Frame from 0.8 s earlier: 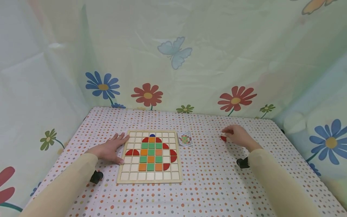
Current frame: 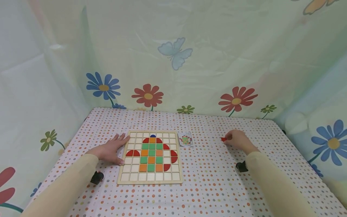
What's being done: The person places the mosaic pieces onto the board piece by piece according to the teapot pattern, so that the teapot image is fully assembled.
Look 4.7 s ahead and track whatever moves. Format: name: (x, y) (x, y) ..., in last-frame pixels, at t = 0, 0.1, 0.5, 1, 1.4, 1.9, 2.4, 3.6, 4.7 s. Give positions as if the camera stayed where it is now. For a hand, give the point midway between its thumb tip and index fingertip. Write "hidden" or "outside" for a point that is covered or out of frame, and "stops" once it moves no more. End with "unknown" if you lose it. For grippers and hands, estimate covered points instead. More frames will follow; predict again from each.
red quarter-circle mosaic piece: (223, 139) (224, 140) (218, 141) (198, 139) (176, 141) (149, 146) (137, 157) (135, 159) hidden
right hand: (234, 142) (233, 143) (227, 143) (206, 141) (185, 143) (157, 148) (146, 158) (145, 161) unknown

